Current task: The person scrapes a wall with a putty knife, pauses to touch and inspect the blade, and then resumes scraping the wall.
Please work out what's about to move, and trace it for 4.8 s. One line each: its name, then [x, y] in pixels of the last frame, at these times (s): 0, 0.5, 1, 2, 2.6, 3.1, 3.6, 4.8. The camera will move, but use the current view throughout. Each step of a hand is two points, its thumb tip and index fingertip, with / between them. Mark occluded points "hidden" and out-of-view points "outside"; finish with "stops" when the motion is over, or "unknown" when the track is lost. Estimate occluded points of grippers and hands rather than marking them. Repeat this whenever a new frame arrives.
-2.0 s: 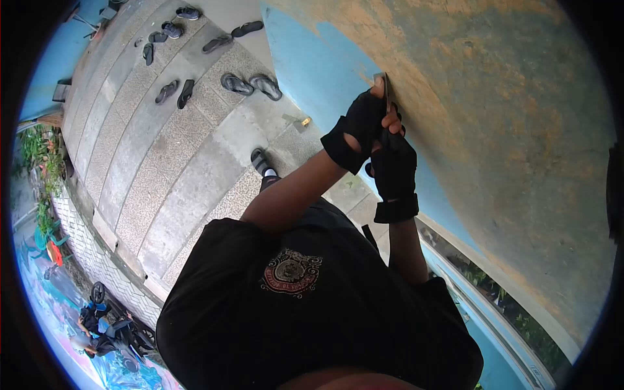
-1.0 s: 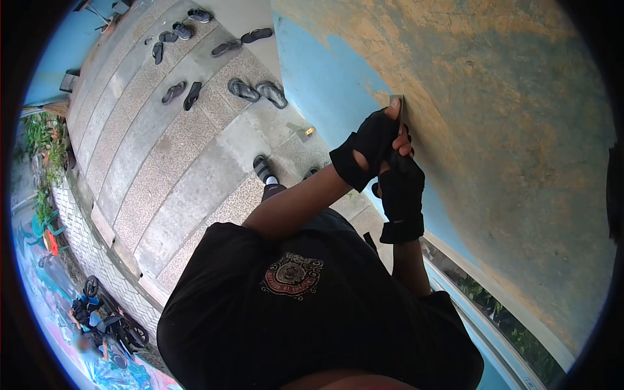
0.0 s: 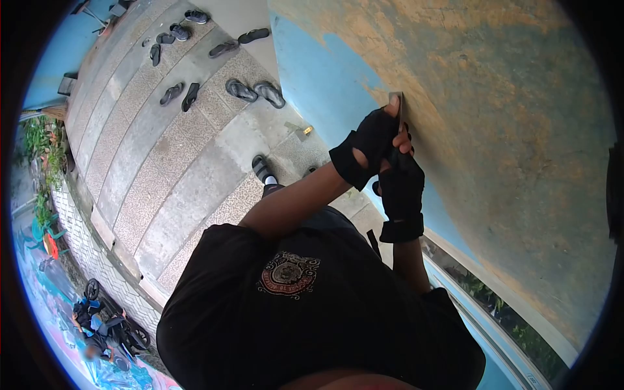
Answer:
metal putty knife with black handle: [400, 128] [393, 121] [388, 113] [389, 126] [377, 125] [344, 129] [342, 119] [275, 169]
left hand: [386, 89]/[394, 122] [382, 88]/[392, 119] [376, 80]/[386, 111] [382, 88]/[386, 118] [360, 101]/[371, 117] [295, 117]/[294, 117] [252, 118]/[257, 115] [258, 177]/[271, 154]
right hand: [380, 156]/[382, 151] [379, 154]/[380, 151] [374, 149]/[377, 143] [372, 149]/[374, 147] [374, 156]/[378, 130] [344, 148]/[346, 132] [338, 132]/[343, 122] [266, 188]/[271, 175]

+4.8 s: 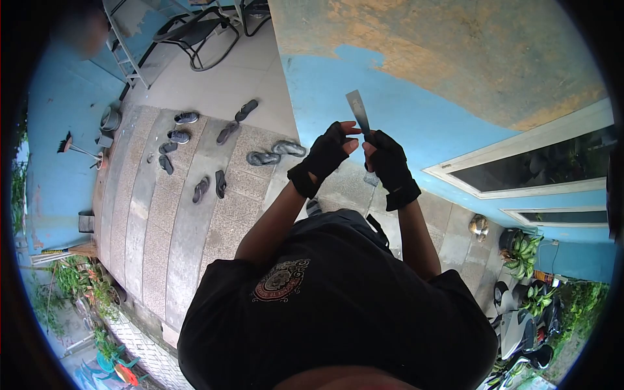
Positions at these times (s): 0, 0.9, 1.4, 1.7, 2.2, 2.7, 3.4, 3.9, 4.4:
metal putty knife with black handle: [365, 127] [430, 219] [400, 199] [338, 168] [329, 150] [380, 141] [389, 174] [444, 185] [420, 149]
left hand: [355, 142]/[353, 127] [416, 232]/[411, 182] [391, 203]/[370, 152] [348, 179]/[312, 125] [321, 175]/[302, 112] [319, 198]/[339, 141] [330, 157]/[320, 171] [398, 173]/[404, 154] [412, 138]/[425, 144]
right hand: [366, 142]/[363, 136] [411, 242]/[423, 225] [382, 221]/[399, 200] [327, 197]/[337, 174] [311, 173]/[323, 157] [354, 144]/[366, 156] [379, 183]/[382, 171] [436, 193]/[438, 181] [425, 174]/[418, 156]

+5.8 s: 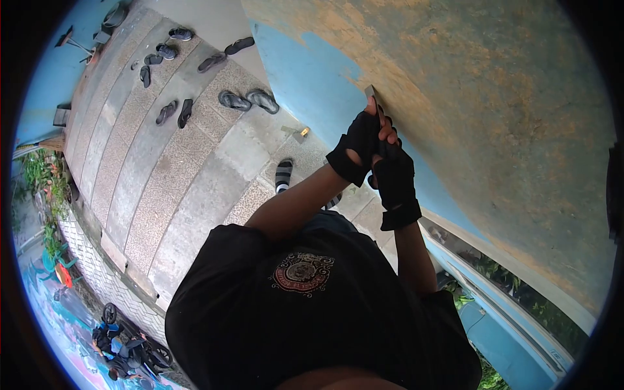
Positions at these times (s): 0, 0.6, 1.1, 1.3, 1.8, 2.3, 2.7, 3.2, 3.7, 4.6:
metal putty knife with black handle: [378, 119] [372, 118] [369, 117] [380, 123] [381, 121] [385, 121] [380, 120] [372, 115] [373, 113] [369, 102]
left hand: [365, 98]/[379, 120] [360, 94]/[372, 118] [359, 92]/[370, 116] [368, 100]/[381, 124] [370, 97]/[384, 121] [373, 99]/[387, 124] [366, 95]/[379, 120] [361, 90]/[373, 117] [364, 86]/[374, 116] [356, 75]/[369, 104]
right hand: [375, 154]/[376, 147] [367, 154]/[369, 153] [364, 152]/[366, 145] [372, 160]/[372, 156] [374, 158]/[374, 155] [380, 159]/[382, 153] [373, 153]/[375, 150] [365, 150]/[367, 148] [363, 151]/[366, 145] [364, 142]/[366, 143]

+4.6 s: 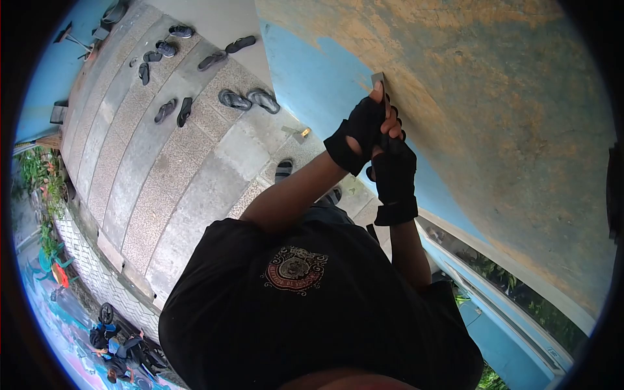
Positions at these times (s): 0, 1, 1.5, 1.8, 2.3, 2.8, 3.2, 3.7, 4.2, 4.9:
metal putty knife with black handle: [383, 110] [381, 113] [383, 115] [390, 120] [384, 109] [387, 112] [375, 102] [381, 111] [379, 108] [333, 88]
left hand: [372, 83]/[385, 112] [371, 86]/[383, 115] [373, 86]/[385, 114] [377, 91]/[390, 120] [373, 83]/[386, 112] [373, 83]/[387, 114] [362, 76]/[375, 104] [374, 84]/[385, 113] [364, 80]/[376, 109] [320, 63]/[334, 82]
right hand: [376, 148]/[378, 149] [373, 150]/[375, 145] [373, 148]/[376, 146] [377, 152]/[380, 151] [378, 147]/[381, 147] [376, 149]/[380, 142] [369, 139]/[372, 130] [372, 147]/[375, 142] [371, 146]/[374, 133] [334, 123]/[334, 105]

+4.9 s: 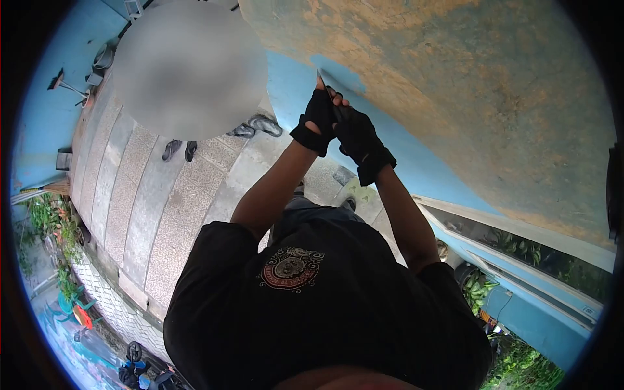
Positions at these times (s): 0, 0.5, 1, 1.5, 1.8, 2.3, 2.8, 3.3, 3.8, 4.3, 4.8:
metal putty knife with black handle: [331, 99] [339, 113] [343, 121] [342, 133] [400, 122] [363, 112] [336, 101] [325, 112] [332, 121] [355, 137] [404, 155]
left hand: [316, 79]/[331, 94] [323, 118]/[326, 128] [315, 125]/[318, 136] [311, 131]/[316, 143] [308, 148]/[314, 159] [339, 199]/[341, 210] [290, 160]/[291, 172] [258, 128]/[261, 143] [297, 112]/[299, 127] [319, 113]/[323, 124] [346, 117]/[348, 129]
right hand: [337, 131]/[334, 114] [343, 133]/[342, 112] [357, 140]/[352, 127] [347, 148]/[343, 135] [406, 135]/[397, 123] [365, 126]/[362, 124] [340, 113]/[336, 107] [324, 124]/[325, 117] [339, 136]/[335, 122] [367, 157]/[360, 138] [411, 174]/[404, 154]

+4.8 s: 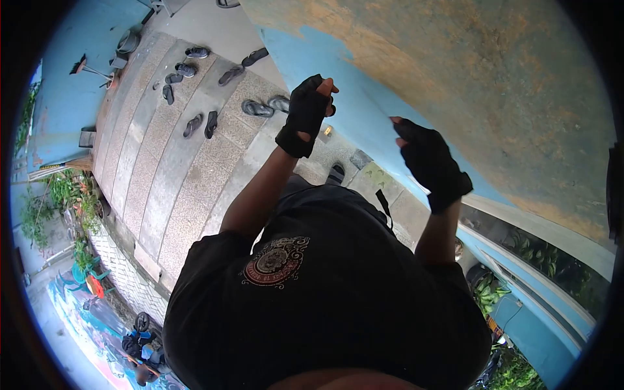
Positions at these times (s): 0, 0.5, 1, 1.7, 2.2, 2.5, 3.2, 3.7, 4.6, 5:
metal putty knife with black handle: [393, 121] [421, 118] [348, 125] [369, 95] [371, 87] [373, 88] [368, 85] [360, 81] [371, 86] [366, 81]
left hand: [329, 81]/[331, 93] [324, 74]/[328, 86] [306, 95]/[309, 98] [355, 71]/[372, 83] [356, 68]/[371, 81] [358, 69]/[371, 81] [353, 68]/[366, 82] [346, 65]/[360, 77] unknown
right hand: [401, 142]/[394, 120] [423, 139]/[423, 118] [349, 138]/[352, 128] [364, 121]/[366, 104] [370, 114]/[372, 118] [372, 115]/[373, 118] [367, 115]/[366, 113] [362, 107]/[360, 105] [368, 116]/[368, 108] [364, 111]/[365, 106]

